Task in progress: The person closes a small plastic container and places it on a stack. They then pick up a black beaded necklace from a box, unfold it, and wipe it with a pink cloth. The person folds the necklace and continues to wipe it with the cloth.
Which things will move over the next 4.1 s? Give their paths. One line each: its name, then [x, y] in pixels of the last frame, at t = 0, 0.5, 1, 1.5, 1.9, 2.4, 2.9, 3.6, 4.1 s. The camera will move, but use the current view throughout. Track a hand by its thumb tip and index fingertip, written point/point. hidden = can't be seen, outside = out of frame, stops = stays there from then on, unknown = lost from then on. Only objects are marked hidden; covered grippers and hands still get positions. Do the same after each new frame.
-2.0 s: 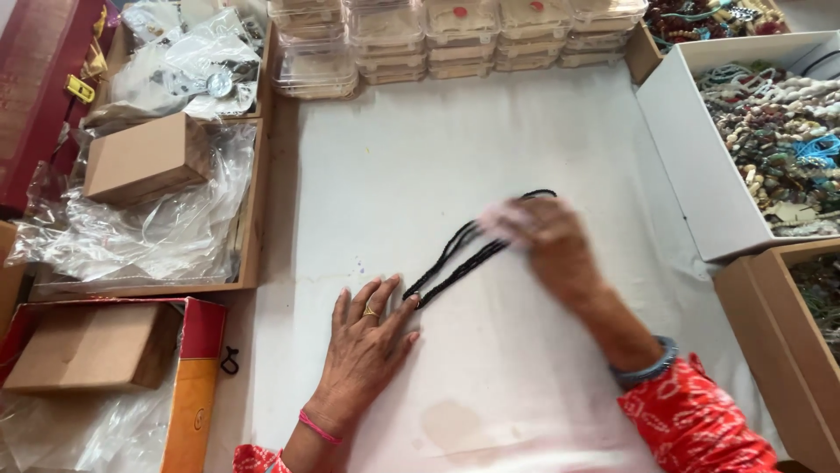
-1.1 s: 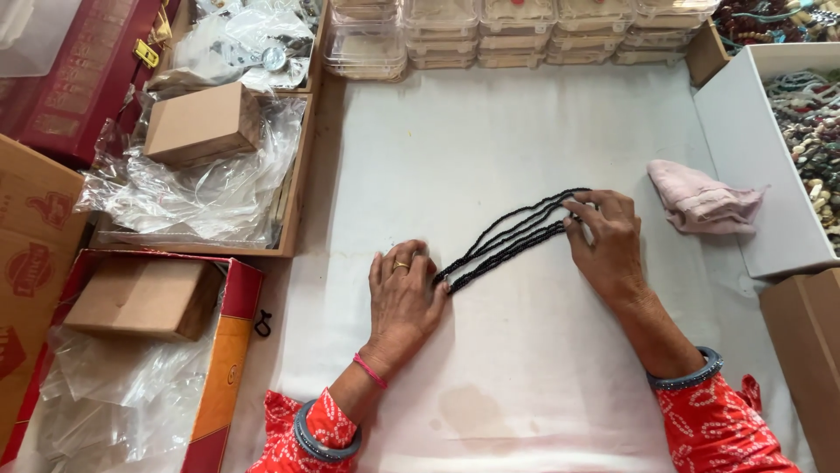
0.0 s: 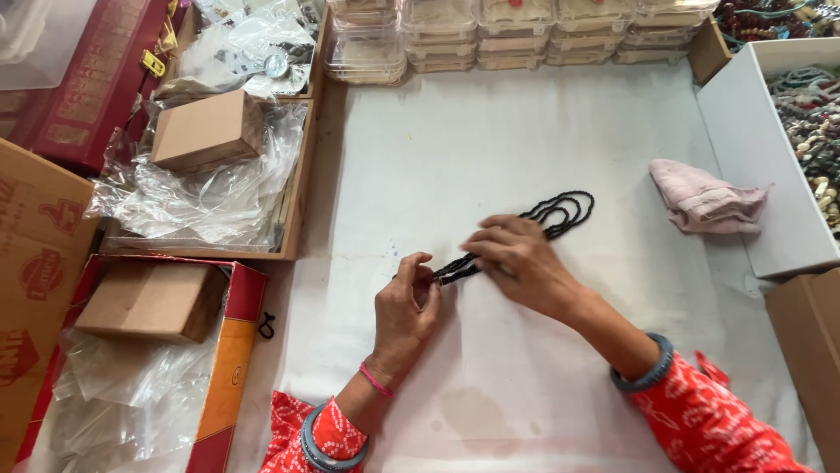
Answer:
black beaded necklace: [530, 229] [520, 231] [509, 237] [513, 236] [475, 256] [481, 256] [489, 248] stops
left hand: [435, 282]/[428, 256] [431, 286]/[425, 267] [432, 280]/[424, 276] [436, 282]/[436, 264] [410, 277]/[402, 263] [407, 288]/[408, 285] [409, 295]/[414, 284] [411, 296]/[415, 285] [423, 300]/[428, 282]
right hand: [480, 256]/[469, 245] [455, 273]/[453, 268] [447, 279]/[430, 259] [448, 270]/[442, 260] [488, 228]/[484, 213] [510, 278]/[493, 272] [465, 289]/[456, 279] [512, 260]/[502, 254] [549, 242]/[538, 231]

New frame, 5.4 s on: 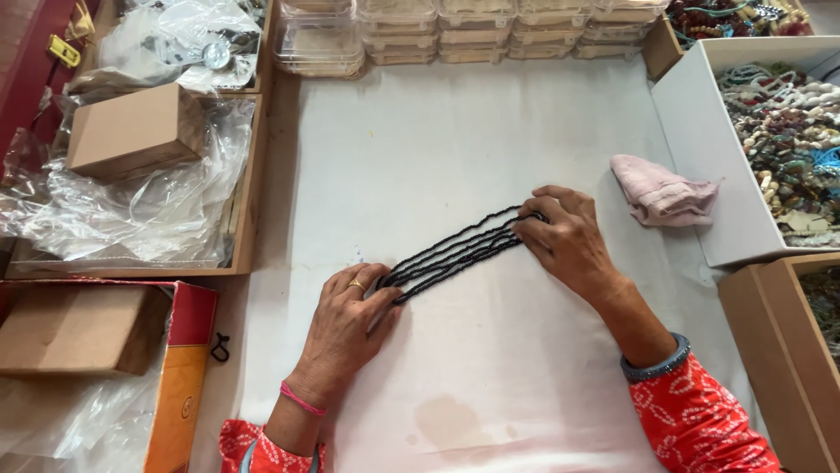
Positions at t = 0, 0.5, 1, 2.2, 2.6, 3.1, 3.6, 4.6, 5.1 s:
black beaded necklace: [462, 250] [462, 249] [465, 251] [466, 249] [464, 248] [463, 248] [477, 243] stops
left hand: [396, 309]/[396, 294] [395, 309]/[395, 294] [395, 308]/[396, 292] [395, 308]/[396, 289] [395, 307]/[394, 291] [395, 308]/[393, 291] [452, 263]/[449, 260] [466, 251]/[457, 251] [459, 254]/[450, 255]
right hand: [517, 235]/[516, 229] [515, 232]/[517, 224] [537, 243]/[532, 234] [539, 205]/[549, 206] [536, 207]/[544, 207] [543, 213]/[548, 211] [552, 216]/[541, 217] [546, 215]/[541, 211] [549, 218]/[535, 206]

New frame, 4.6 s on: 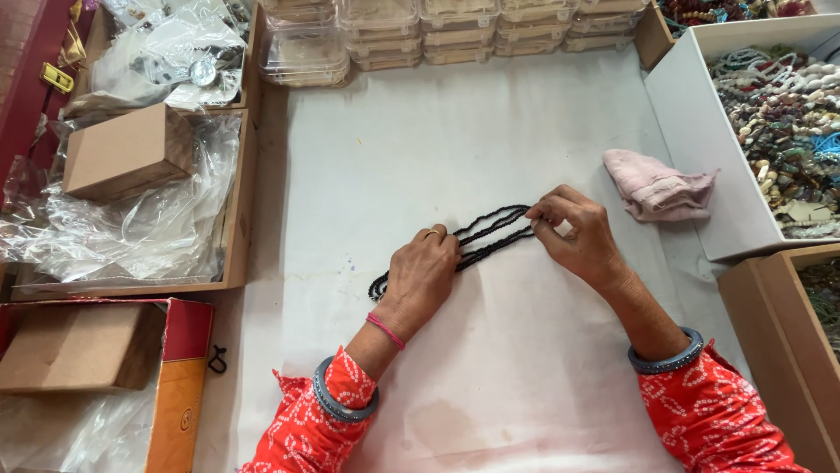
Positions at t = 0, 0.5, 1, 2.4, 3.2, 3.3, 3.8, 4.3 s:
black beaded necklace: [470, 244] [469, 245] [468, 245] [469, 246] [460, 253] [460, 253] [458, 254] [452, 258]
left hand: [457, 257]/[448, 256] [449, 260]/[441, 261] [455, 252]/[443, 246] [454, 248]/[449, 248] [383, 234]/[396, 229] [372, 253]/[382, 248] [383, 318]/[389, 306] [347, 309]/[360, 297]
right hand: [536, 218]/[531, 214] [540, 220]/[525, 208] [526, 215]/[528, 209] [522, 215]/[526, 211] [542, 201]/[542, 196] [543, 199]/[546, 195] [540, 205]/[543, 202] [522, 222]/[516, 216]

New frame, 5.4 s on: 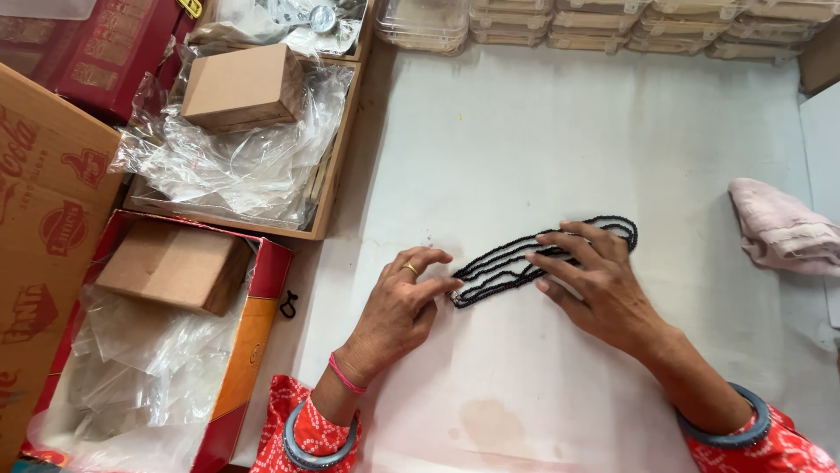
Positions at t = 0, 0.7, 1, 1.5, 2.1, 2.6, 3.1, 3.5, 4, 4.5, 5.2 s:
pink cloth: [787, 233] [787, 233] [787, 233] [787, 233] [787, 233] [787, 233] [787, 233] [774, 210] [785, 228] stops
left hand: [426, 299]/[454, 288] [430, 307]/[444, 300] [430, 310]/[454, 300] [432, 307]/[456, 297] [454, 307]/[454, 282] stops
right hand: [539, 286]/[528, 258] [515, 290]/[506, 267] [496, 301]/[479, 279] [491, 307]/[482, 286] [535, 298]/[526, 252] [623, 268]/[626, 218] [669, 256]/[678, 213] [732, 246]/[766, 207] [623, 234]/[629, 229] [629, 228]/[636, 224] [623, 203]/[629, 198]

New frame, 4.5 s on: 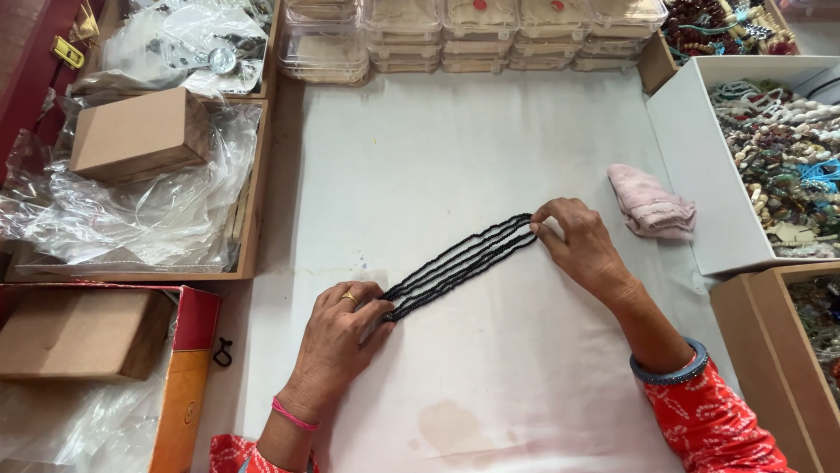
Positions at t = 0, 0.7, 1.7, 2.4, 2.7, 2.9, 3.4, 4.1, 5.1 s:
pink cloth: [651, 205] [651, 205] [651, 205] [630, 188] [648, 206] stops
left hand: [388, 326]/[388, 308] [388, 327]/[387, 310] [388, 330]/[382, 296] [388, 326]/[390, 303] [381, 312]/[387, 298] [376, 313]/[384, 301] [374, 314]/[376, 302] [386, 326]/[390, 299] [387, 320]/[389, 295]
right hand: [534, 225]/[539, 221] [524, 204]/[528, 200] [515, 197]/[521, 188] [602, 221]/[613, 197] [547, 240]/[543, 226] [443, 311]/[433, 294] [418, 307]/[415, 301] [455, 304]/[443, 283] [562, 245]/[537, 232]

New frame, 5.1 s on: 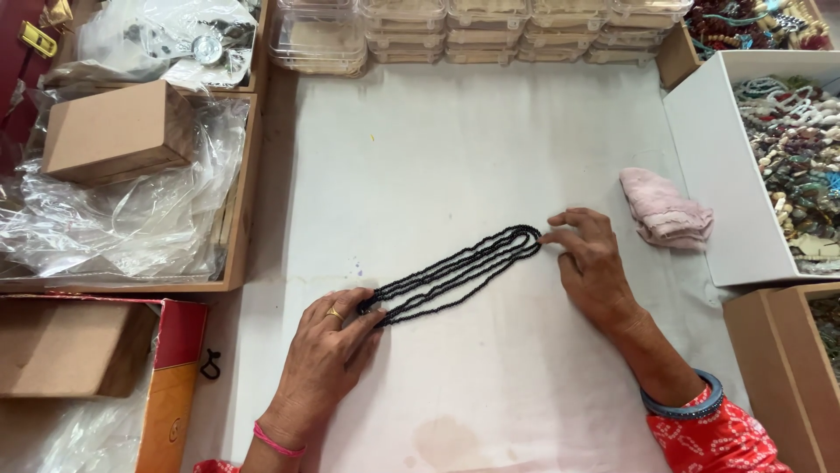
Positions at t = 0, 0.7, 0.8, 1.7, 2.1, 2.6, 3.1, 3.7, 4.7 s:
black beaded necklace: [453, 273] [449, 277] [451, 279] [445, 284] [432, 289] [475, 272] [458, 286] [454, 284] [444, 286]
pink cloth: [665, 212] [665, 212] [665, 212] [565, 214] [476, 265] [401, 307] [542, 237] [536, 243] [402, 271]
left hand: [377, 336]/[380, 308] [371, 339]/[375, 314] [369, 339]/[372, 308] [370, 344]/[368, 324] [373, 343]/[373, 327] [371, 344]/[371, 324] [364, 343]/[371, 325] [367, 342]/[365, 317] [360, 334]/[361, 319]
right hand: [569, 255]/[542, 241] [534, 255]/[527, 234] [557, 247]/[554, 225] [585, 231]/[582, 203] [494, 268]/[462, 261] [413, 324]/[382, 313] [568, 255]/[542, 231] [566, 256]/[538, 235] [451, 274]/[399, 253]

